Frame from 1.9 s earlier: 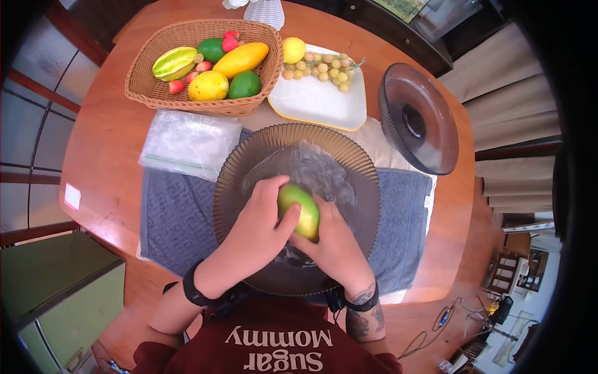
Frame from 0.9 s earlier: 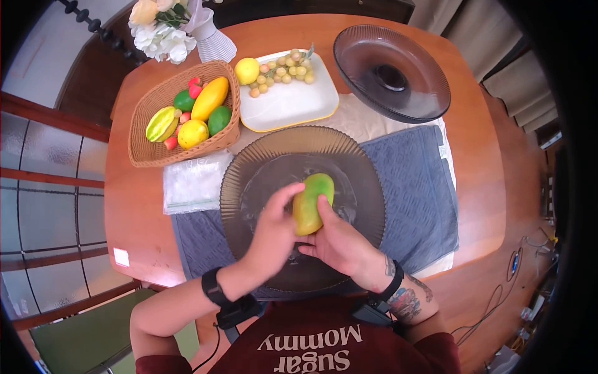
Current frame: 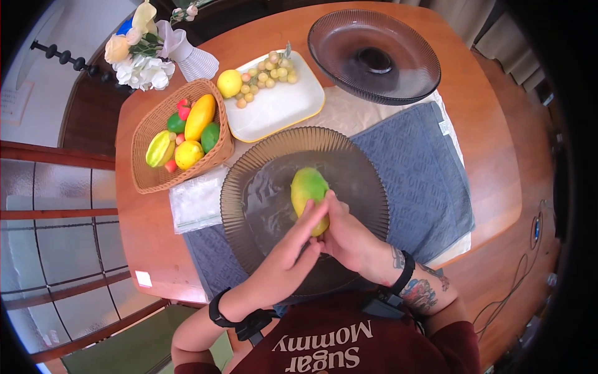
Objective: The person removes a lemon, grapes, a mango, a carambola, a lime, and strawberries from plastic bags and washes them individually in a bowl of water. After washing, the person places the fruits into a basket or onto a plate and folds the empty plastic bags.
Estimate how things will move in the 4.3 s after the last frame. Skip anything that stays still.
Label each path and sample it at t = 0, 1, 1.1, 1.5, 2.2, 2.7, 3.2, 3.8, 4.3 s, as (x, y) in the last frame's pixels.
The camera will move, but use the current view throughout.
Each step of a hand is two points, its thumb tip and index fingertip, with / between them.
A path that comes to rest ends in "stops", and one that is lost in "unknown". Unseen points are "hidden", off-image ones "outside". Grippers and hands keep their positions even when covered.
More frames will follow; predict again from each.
green-yellow mango: (309, 199) (289, 222) (288, 221) (285, 216) (308, 245) (311, 226) (303, 225) (301, 225) (302, 209)
left hand: (316, 247)/(323, 203) (279, 201)/(301, 198) (277, 199)/(299, 196) (267, 203)/(293, 200) (304, 205)/(320, 206) (314, 256)/(310, 200) (311, 245)/(284, 212) (291, 211)/(280, 210) (296, 213)/(286, 186)
right hand: (327, 193)/(305, 201) (291, 187)/(283, 187) (290, 190)/(288, 183) (290, 250)/(306, 205) (296, 213)/(288, 224) (307, 195)/(290, 206) (307, 199)/(303, 192) (301, 245)/(307, 205) (292, 228)/(301, 251)

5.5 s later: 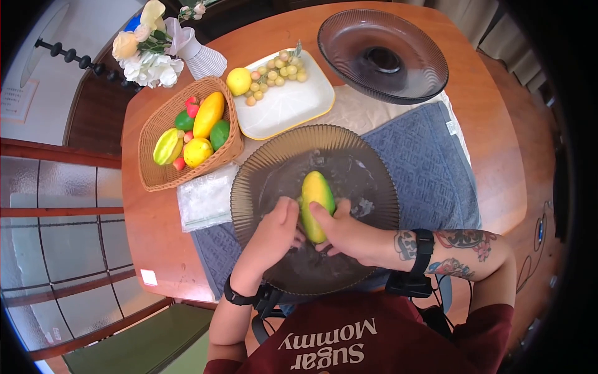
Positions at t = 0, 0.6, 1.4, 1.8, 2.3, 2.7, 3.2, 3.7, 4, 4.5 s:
green-yellow mango: (317, 205) (297, 207) (293, 198) (323, 200) (300, 208) (312, 223) (284, 199) (308, 234) stops
left hand: (299, 211)/(302, 217) (304, 204)/(286, 195) (286, 193)/(284, 188) (292, 202)/(293, 210) (304, 205)/(289, 179) (308, 210)/(308, 189) (280, 194)/(266, 173) (292, 200)/(291, 200) (309, 221)/(315, 199) (319, 252)/(304, 208)
right hand: (309, 205)/(327, 215) (320, 217)/(314, 207) (305, 232)/(308, 225) (316, 193)/(336, 184) (313, 197)/(309, 190) (322, 180)/(313, 181) (294, 236)/(312, 201) (299, 236)/(311, 237) (300, 238)/(303, 235) (321, 220)/(312, 218)

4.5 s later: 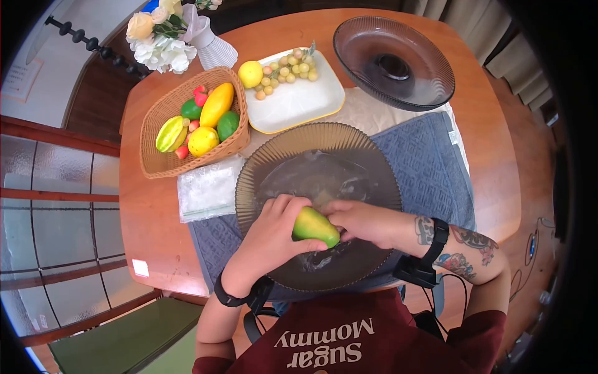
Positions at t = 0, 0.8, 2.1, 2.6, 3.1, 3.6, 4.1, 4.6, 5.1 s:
green-yellow mango: (314, 227) (313, 218) (311, 222) (307, 209) (322, 219) (313, 219) (319, 169) (345, 178) (279, 90)
left hand: (323, 248)/(310, 204) (318, 220)/(304, 199) (314, 205)/(296, 201) (292, 188)/(293, 186) (320, 220)/(324, 195) (322, 218)/(308, 197) (270, 188)/(272, 158) (255, 208)/(259, 204) (280, 215)/(287, 215)
right hand: (325, 216)/(315, 214) (319, 248)/(319, 201) (315, 185)/(312, 186) (315, 235)/(322, 201) (328, 215)/(323, 221) (337, 222)/(314, 182) (329, 213)/(331, 161) (354, 212)/(370, 180) (276, 109)/(309, 106)

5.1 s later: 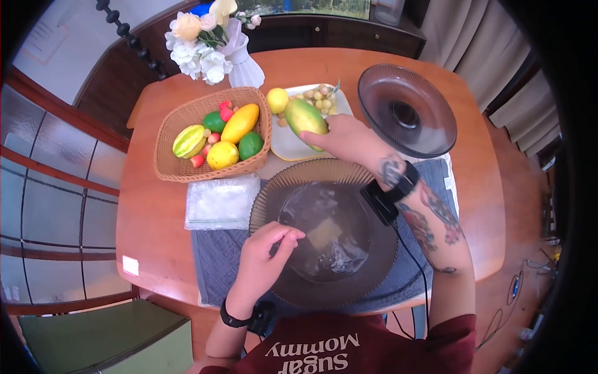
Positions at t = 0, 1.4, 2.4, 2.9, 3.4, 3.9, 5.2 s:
green-yellow mango: (306, 122) (292, 132) stops
yellow-green carambola: (190, 140) (188, 137) (323, 246) (313, 229) (321, 231) (313, 228) (322, 235)
left hand: (294, 235)/(299, 236) (189, 151)/(177, 137) (307, 235)/(292, 213) (319, 240)/(300, 212) (321, 241)/(306, 212) (314, 243)/(305, 209) (310, 230)/(299, 216)
right hand: (303, 140)/(329, 141) (340, 231)/(332, 235) (326, 238)/(333, 234) (328, 231)/(325, 227) (329, 212)/(323, 219) (326, 212)/(324, 207) (313, 215)/(311, 219)

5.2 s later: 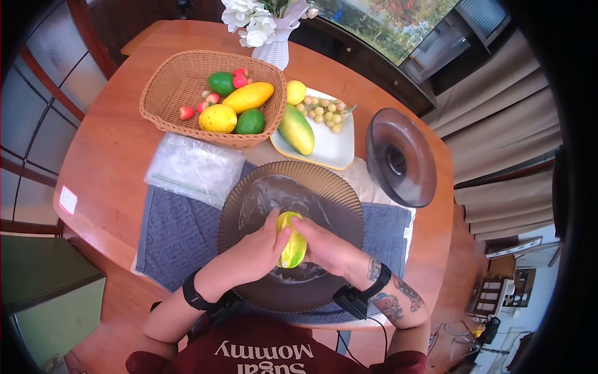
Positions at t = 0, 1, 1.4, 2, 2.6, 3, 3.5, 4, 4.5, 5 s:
yellow-green carambola: (291, 239) (288, 235) (287, 232) (293, 243) (282, 238) (292, 238) (285, 262) (297, 238) (304, 223) (288, 228)
left hand: (286, 231)/(273, 212) (281, 229)/(271, 220) (277, 224)/(266, 223) (288, 233)/(274, 239) (277, 225)/(261, 225) (283, 230)/(271, 230) (291, 228)/(286, 227) (305, 235)/(300, 219) (306, 205)/(299, 208) (299, 224)/(289, 202)
right hand: (295, 217)/(283, 219) (312, 217)/(299, 216) (297, 222)/(288, 225) (294, 234)/(294, 233) (293, 244)/(286, 237) (302, 229)/(296, 223) (289, 244)/(284, 246) (319, 220)/(306, 219) (315, 224)/(302, 218) (305, 226)/(296, 225)

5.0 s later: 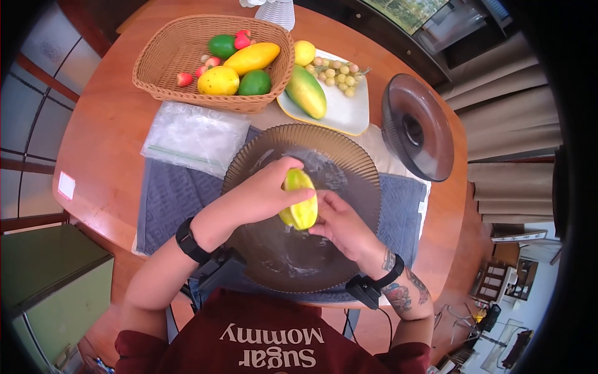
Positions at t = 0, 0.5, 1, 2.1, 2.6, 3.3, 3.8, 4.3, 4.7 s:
yellow-green carambola: (298, 199) (300, 219) (300, 201) (291, 222) (297, 206) (294, 211) (302, 202) (297, 198) (300, 197)
left hand: (311, 195)/(299, 170) (311, 216)/(311, 190) (306, 186)/(305, 174) (312, 216)/(293, 204) (311, 195)/(308, 192) (299, 187)/(315, 171) (309, 189)/(299, 174) (314, 193)/(299, 178) (307, 177)/(309, 168)
right hand: (317, 196)/(306, 195) (336, 190)/(323, 180) (321, 181)/(305, 182) (319, 195)/(308, 183) (323, 184)/(297, 191) (302, 207)/(300, 192) (299, 206)/(317, 184) (320, 197)/(318, 177) (324, 180)/(301, 185)

